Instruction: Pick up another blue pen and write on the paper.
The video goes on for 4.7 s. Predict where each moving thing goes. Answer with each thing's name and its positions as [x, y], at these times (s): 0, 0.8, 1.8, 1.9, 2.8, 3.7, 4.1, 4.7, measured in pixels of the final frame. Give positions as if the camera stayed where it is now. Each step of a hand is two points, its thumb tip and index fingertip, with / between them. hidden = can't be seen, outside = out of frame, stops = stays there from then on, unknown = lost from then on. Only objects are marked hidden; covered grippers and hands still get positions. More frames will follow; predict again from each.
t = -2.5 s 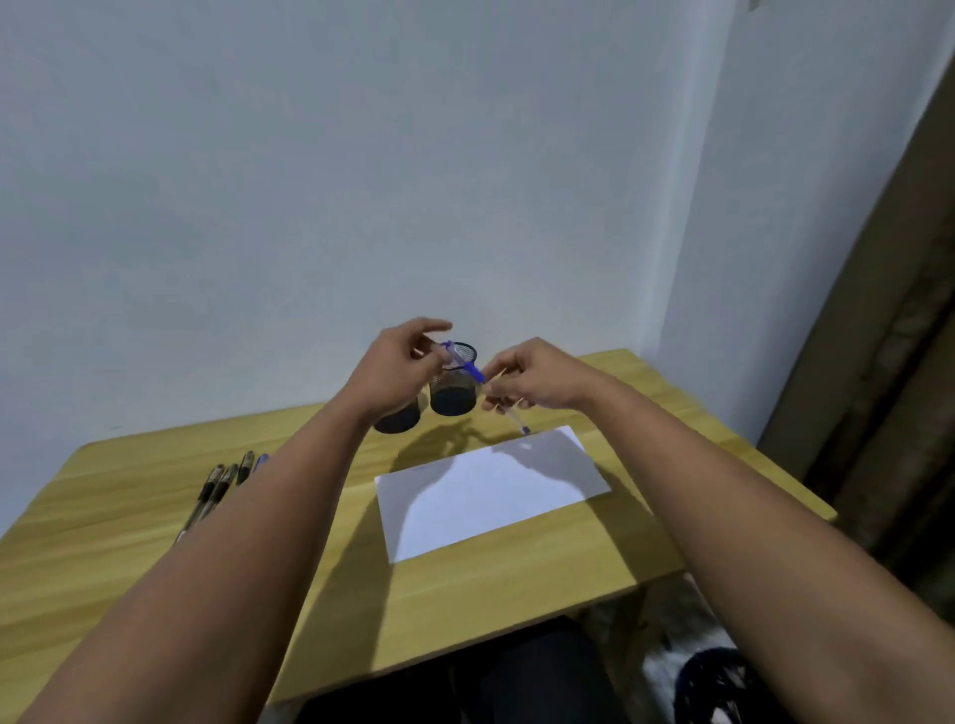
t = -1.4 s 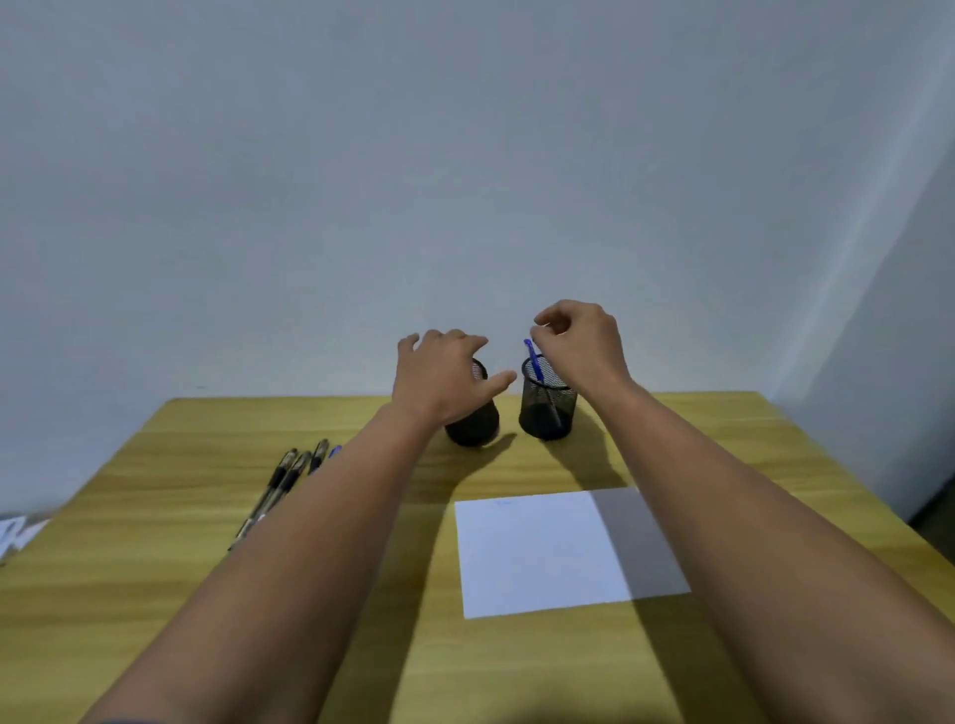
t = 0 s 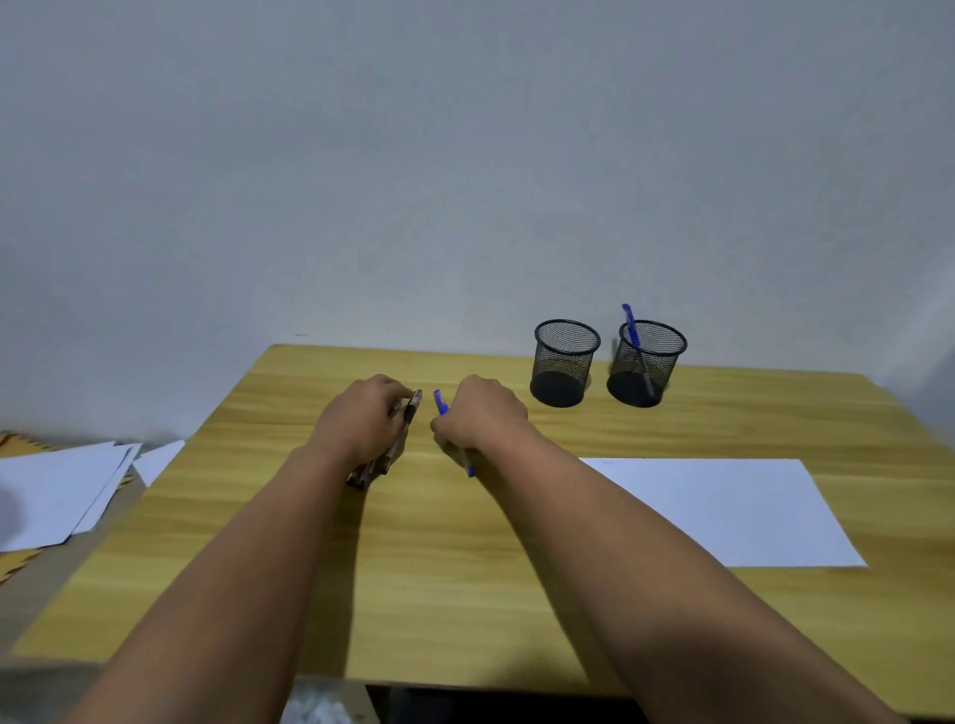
blue pen: [454, 431] [713, 344] [665, 471] [666, 472] [678, 428] [666, 433] stops
blue pen cap: hidden [686, 371] [475, 439] stops
left hand: [398, 409]/[410, 395] [686, 377]/[654, 418] [573, 464]/[564, 435] [593, 480]/[579, 452] [592, 495]/[575, 446] stops
right hand: [444, 426]/[463, 417] [691, 337]/[681, 359] [659, 476]/[654, 457] [657, 476]/[654, 456] [635, 403]/[635, 438] [626, 433]/[640, 455] stops

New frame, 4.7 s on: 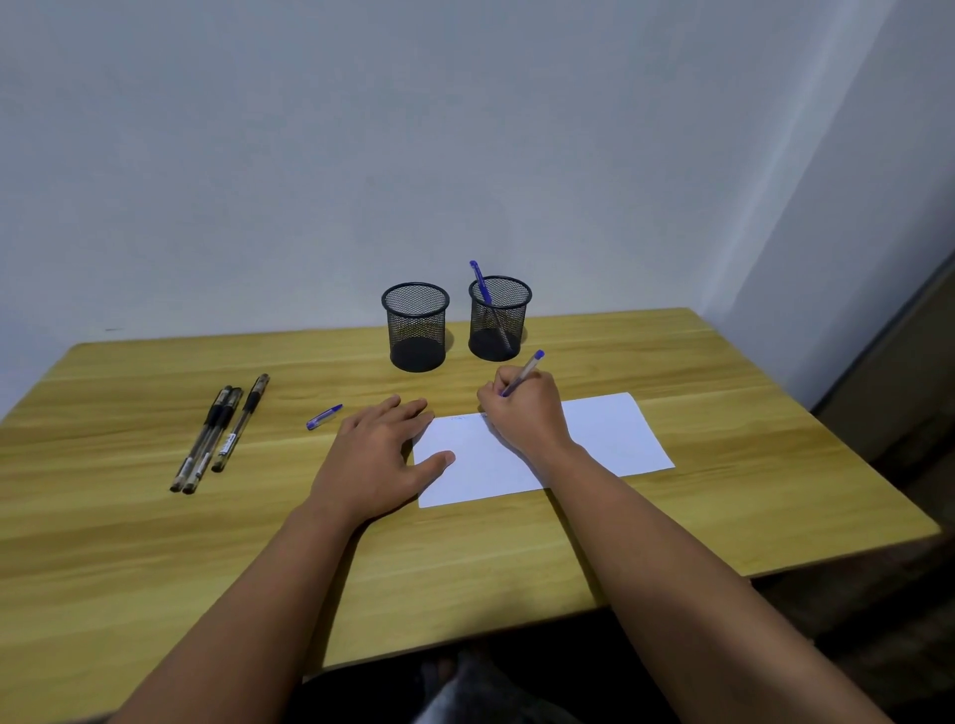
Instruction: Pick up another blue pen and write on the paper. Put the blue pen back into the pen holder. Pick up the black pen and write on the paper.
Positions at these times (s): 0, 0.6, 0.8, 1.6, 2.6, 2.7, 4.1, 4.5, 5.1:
blue pen: [513, 384] [514, 382] [514, 382] [581, 350] [494, 398] [484, 402] [539, 238] [506, 297] [506, 297]
blue pen cap: [324, 417] [324, 417] [324, 417] [324, 417] [365, 408] [381, 402] [540, 197] hidden hidden
left hand: [447, 453]/[432, 408] [448, 452]/[433, 407] [448, 453]/[433, 407] [448, 454]/[432, 405] [351, 409]/[364, 405] [366, 406]/[382, 402] [518, 311]/[466, 299] [511, 314]/[462, 307] [271, 367]/[259, 359]
right hand: [488, 393]/[501, 409] [494, 390]/[507, 407] [497, 387]/[506, 404] [522, 332]/[538, 364] [493, 398]/[490, 393] [483, 405]/[481, 395] [520, 259]/[531, 257] [508, 284]/[511, 281] [362, 357]/[362, 369]

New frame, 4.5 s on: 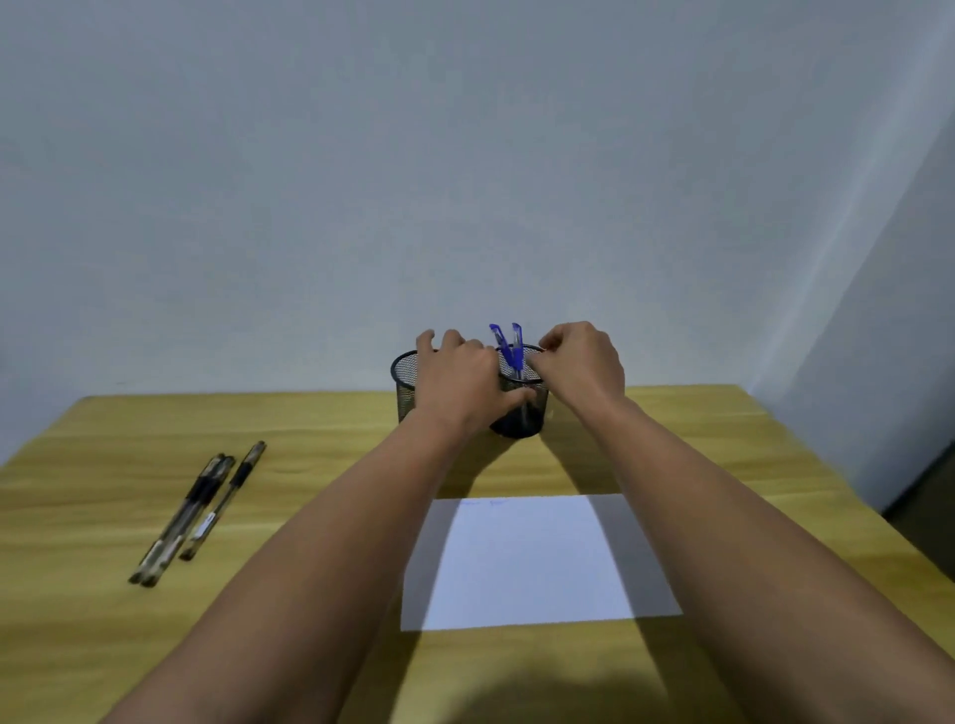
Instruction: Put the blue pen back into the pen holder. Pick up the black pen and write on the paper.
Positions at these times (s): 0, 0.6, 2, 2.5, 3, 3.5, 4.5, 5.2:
black pen: [224, 500] hidden [488, 406] [600, 494] [571, 513] [561, 477] [561, 479] [568, 476]
black pen cap: hidden hidden [434, 440] [342, 507] [329, 514] stops
left hand: [533, 391]/[480, 379] [263, 441]/[254, 428] [434, 455]/[412, 488] [332, 508]/[332, 506] [458, 554]/[450, 500] [454, 552]/[449, 492] stops
right hand: [532, 357]/[536, 353] [361, 435]/[361, 448] [498, 378]/[480, 401] [587, 481]/[583, 480] [551, 522]/[554, 497] [533, 456]/[519, 462] [522, 481]/[539, 507] [533, 477]/[554, 505]

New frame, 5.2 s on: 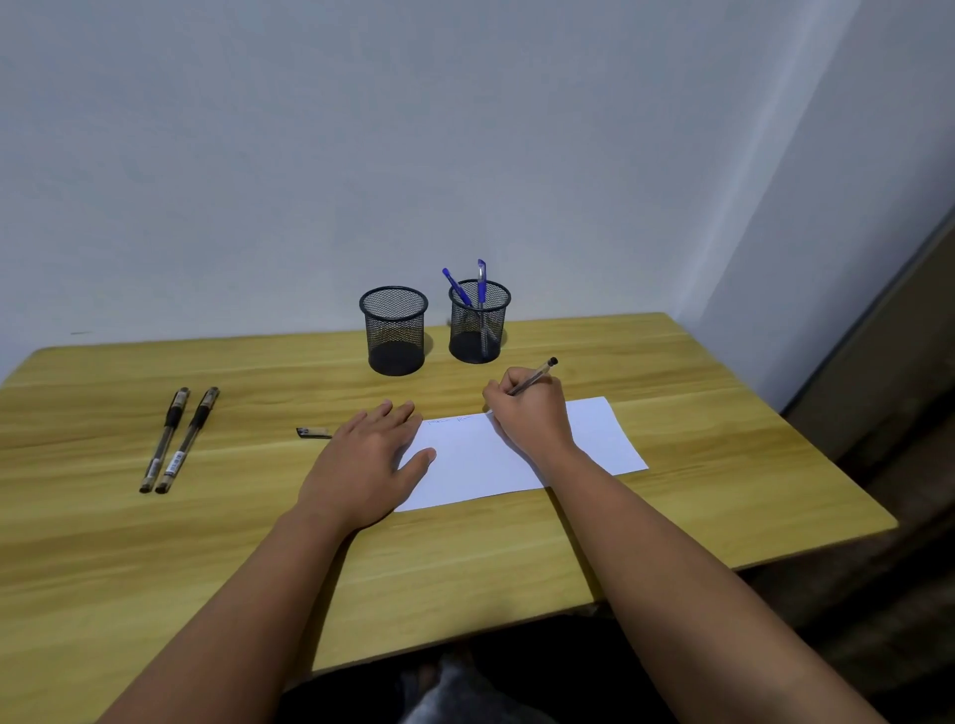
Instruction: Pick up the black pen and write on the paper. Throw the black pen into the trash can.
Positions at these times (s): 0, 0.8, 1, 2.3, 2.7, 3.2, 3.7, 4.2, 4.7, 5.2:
black pen: [522, 385] [521, 386] [520, 386] [556, 375] [570, 347] [500, 375] [456, 413] [473, 413] [501, 431] [709, 364]
black pen cap: [313, 433] [313, 433] [313, 433] [313, 433] [318, 432] [325, 431] [333, 431] [401, 410] [445, 415] [708, 308]
left hand: [427, 449]/[419, 409] [427, 450]/[419, 409] [426, 449]/[418, 408] [427, 449]/[418, 408] [356, 421]/[364, 388] [330, 440]/[326, 418] [327, 436]/[341, 432] [383, 415]/[405, 419] [445, 398]/[457, 412] [634, 369]/[615, 342]
right hand: [493, 392]/[511, 411] [496, 394]/[513, 408] [499, 395]/[517, 410] [522, 381]/[531, 392] [523, 325]/[547, 359] [482, 355]/[475, 372] [441, 409]/[445, 414] [467, 405]/[462, 411] [498, 441]/[495, 438] [706, 378]/[704, 378]

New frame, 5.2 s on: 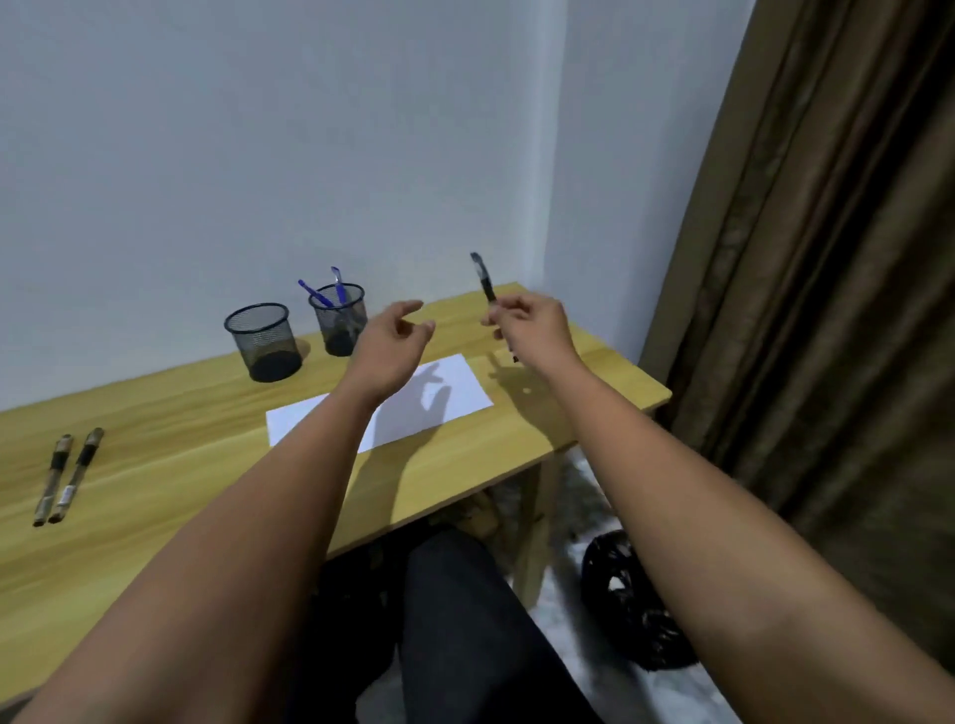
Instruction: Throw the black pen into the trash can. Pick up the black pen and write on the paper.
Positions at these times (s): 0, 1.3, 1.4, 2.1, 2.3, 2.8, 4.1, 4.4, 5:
black pen: [76, 475] [76, 475] [76, 475] [76, 475] [76, 475] [75, 474] [328, 295] [331, 301] [425, 280]
black pen cap: hidden hidden hidden hidden hidden hidden [293, 333] [303, 330] [230, 395]
left hand: [430, 319]/[421, 304] [626, 373]/[610, 354] [623, 375]/[607, 358] [338, 347]/[325, 338] [152, 389]/[143, 379] [55, 481]/[55, 457] [292, 335]/[295, 344] [303, 333]/[306, 357] [237, 405]/[236, 424]
right hand: [496, 315]/[492, 316] [712, 500]/[718, 511] [723, 474]/[718, 479] [414, 328]/[415, 333] [262, 346]/[268, 354] [68, 459]/[99, 454] [314, 292]/[307, 309] [329, 293]/[321, 312] [421, 277]/[406, 291]

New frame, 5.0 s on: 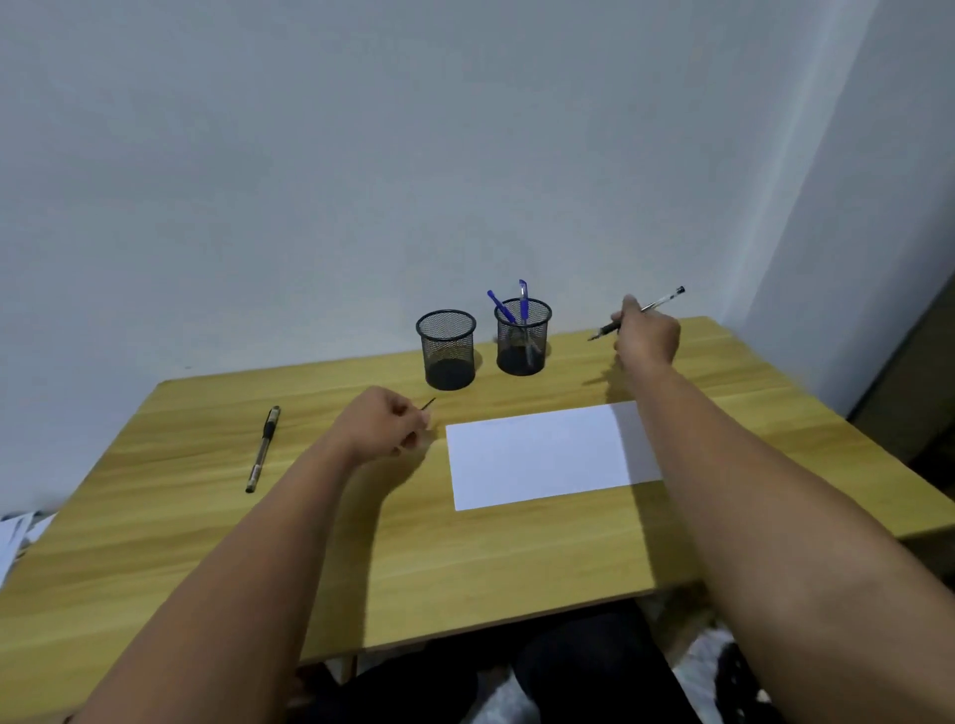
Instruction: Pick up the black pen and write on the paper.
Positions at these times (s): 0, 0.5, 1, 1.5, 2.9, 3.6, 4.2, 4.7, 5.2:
black pen: [637, 313] [579, 421] [587, 384] [588, 378] [595, 386] [604, 386] [593, 388] stops
black pen cap: [424, 406] [403, 416] [384, 425] stops
left hand: [427, 417]/[424, 436] [428, 422]/[424, 401] [485, 452]/[477, 416] stops
right hand: [630, 308]/[613, 323] [567, 422]/[568, 408] [570, 373]/[558, 378] [559, 373]/[557, 390] [556, 390]/[574, 412] [554, 378]/[577, 408] [560, 400]/[578, 417] [564, 399]/[578, 414] [570, 397]/[584, 415]

